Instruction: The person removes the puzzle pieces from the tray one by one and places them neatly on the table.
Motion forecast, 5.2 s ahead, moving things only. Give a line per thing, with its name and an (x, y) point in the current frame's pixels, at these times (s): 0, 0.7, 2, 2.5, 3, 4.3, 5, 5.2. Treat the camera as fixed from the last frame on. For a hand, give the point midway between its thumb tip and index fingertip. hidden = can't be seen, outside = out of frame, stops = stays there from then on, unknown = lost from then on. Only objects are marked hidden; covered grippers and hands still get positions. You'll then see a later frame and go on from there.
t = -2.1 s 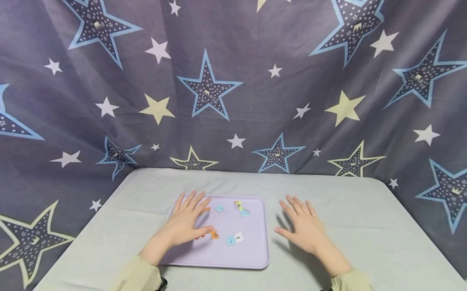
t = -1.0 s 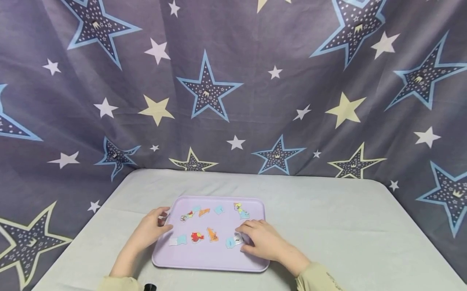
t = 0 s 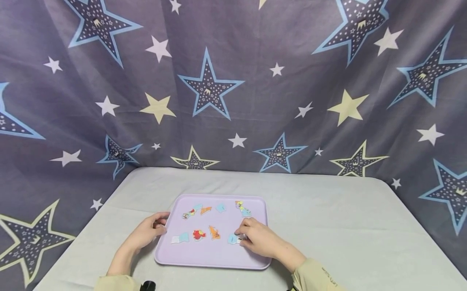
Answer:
blue and white puzzle piece: (236, 238) (249, 224) (285, 209) stops
right hand: (234, 237) (246, 223) (281, 207) (282, 205) (282, 205) (241, 214) stops

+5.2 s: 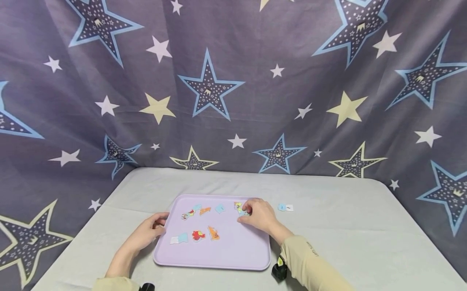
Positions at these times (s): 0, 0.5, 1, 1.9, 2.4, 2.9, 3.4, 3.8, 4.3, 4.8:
yellow and blue puzzle piece: (241, 209) (239, 211) (241, 212) (272, 204) (293, 203) (307, 206) stops
right hand: (236, 214) (235, 215) (239, 213) (270, 204) (292, 202) (308, 204) (310, 206) stops

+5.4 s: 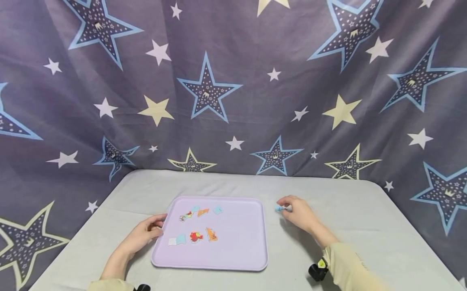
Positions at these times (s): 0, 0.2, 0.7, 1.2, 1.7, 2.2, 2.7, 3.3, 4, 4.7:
orange puzzle piece: (212, 234) (212, 234) (212, 234) (212, 234) (211, 233) (210, 233) (213, 235) (231, 222) (265, 213) (292, 211)
right hand: (275, 206) (261, 208) (236, 217) (214, 230) (205, 236) (206, 235) (211, 235) (227, 222) (258, 213) (287, 211)

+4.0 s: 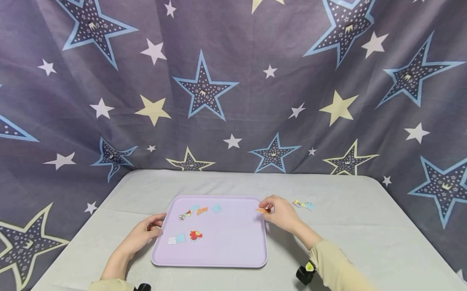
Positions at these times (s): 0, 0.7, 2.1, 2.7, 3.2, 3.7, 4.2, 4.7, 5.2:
orange puzzle piece: (263, 210) (291, 208) (321, 206) stops
right hand: (257, 210) (286, 208) (316, 206) (316, 206) (311, 202) (286, 200) (260, 204) (238, 212) (217, 219)

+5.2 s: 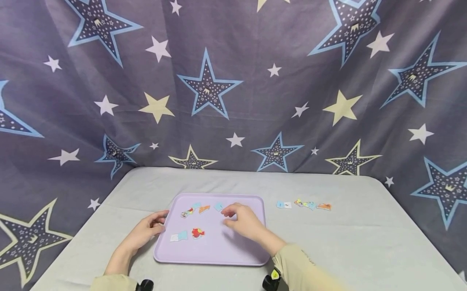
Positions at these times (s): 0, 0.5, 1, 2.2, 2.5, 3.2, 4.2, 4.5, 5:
red puzzle piece: (198, 233) (198, 233) (198, 233) (201, 229) (207, 228) (238, 218) (291, 207) (304, 205) (317, 204)
right hand: (219, 216) (204, 227) (195, 232) (195, 230) (201, 229) (231, 219) (283, 206) (297, 204) (311, 203)

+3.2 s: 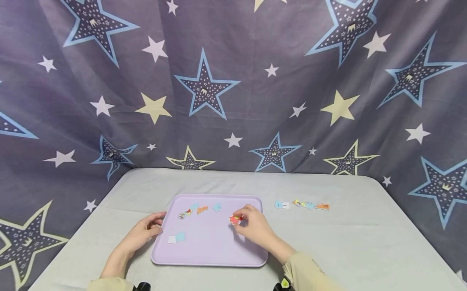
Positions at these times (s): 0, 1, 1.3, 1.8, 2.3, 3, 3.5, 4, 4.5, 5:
red puzzle piece: (236, 219) (289, 208) (302, 206) (315, 204) (327, 204) (336, 205) stops
right hand: (230, 220) (282, 207) (295, 205) (309, 203) (321, 203) (330, 205) (333, 206) (327, 199) (288, 197) (250, 203)

